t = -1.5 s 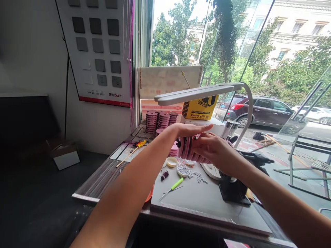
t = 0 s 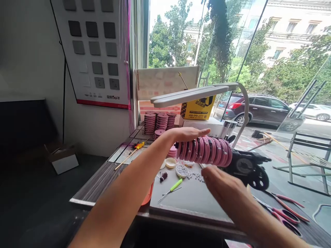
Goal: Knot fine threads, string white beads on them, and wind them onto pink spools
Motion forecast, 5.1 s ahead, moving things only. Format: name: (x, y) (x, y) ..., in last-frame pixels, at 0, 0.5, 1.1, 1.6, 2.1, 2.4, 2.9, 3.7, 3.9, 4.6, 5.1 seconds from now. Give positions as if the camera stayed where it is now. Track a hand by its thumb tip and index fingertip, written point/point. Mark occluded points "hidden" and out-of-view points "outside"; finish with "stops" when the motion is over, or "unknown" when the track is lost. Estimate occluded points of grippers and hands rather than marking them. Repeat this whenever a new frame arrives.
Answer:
row of pink spools: (204, 152) (196, 151) (195, 151) (193, 151) (193, 151) (193, 151) (192, 150) (204, 151) (204, 151) (192, 153) (192, 155)
right hand: (206, 174)/(204, 180) (203, 148)/(206, 154) (197, 148)/(197, 153) (195, 149)/(197, 155) (194, 151)/(198, 157) (194, 152)/(197, 157) (195, 153)/(200, 157) (185, 179)/(188, 179) (186, 178)/(189, 179) (192, 150)/(191, 154) (183, 148)/(184, 153)

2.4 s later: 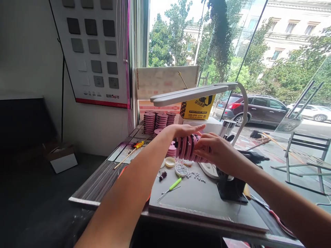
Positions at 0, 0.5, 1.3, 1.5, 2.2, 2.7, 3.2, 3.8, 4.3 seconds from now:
row of pink spools: (193, 149) (192, 148) (204, 150) (204, 149) (193, 151) (193, 153) (193, 152) (193, 152) (201, 148)
right hand: (194, 150)/(197, 155) (196, 151)/(200, 155) (185, 177)/(188, 177) (186, 176)/(189, 177) (192, 147)/(192, 152) (184, 146)/(184, 151) (182, 146)/(183, 153) (183, 147)/(186, 155) (185, 147)/(186, 154)

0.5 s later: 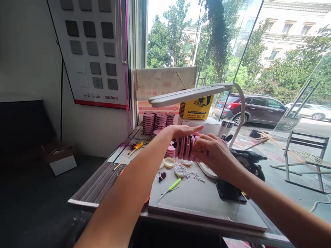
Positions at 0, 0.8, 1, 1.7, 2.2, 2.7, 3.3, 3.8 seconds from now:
row of pink spools: (190, 149) (202, 150) (202, 149) (191, 152) (191, 154) (191, 152) (192, 153) (200, 148)
right hand: (194, 152)/(198, 156) (184, 178)/(187, 178) (185, 177)/(188, 178) (190, 148)/(189, 152) (182, 147)/(182, 152) (180, 147)/(181, 154) (181, 148)/(184, 156) (183, 148)/(184, 155)

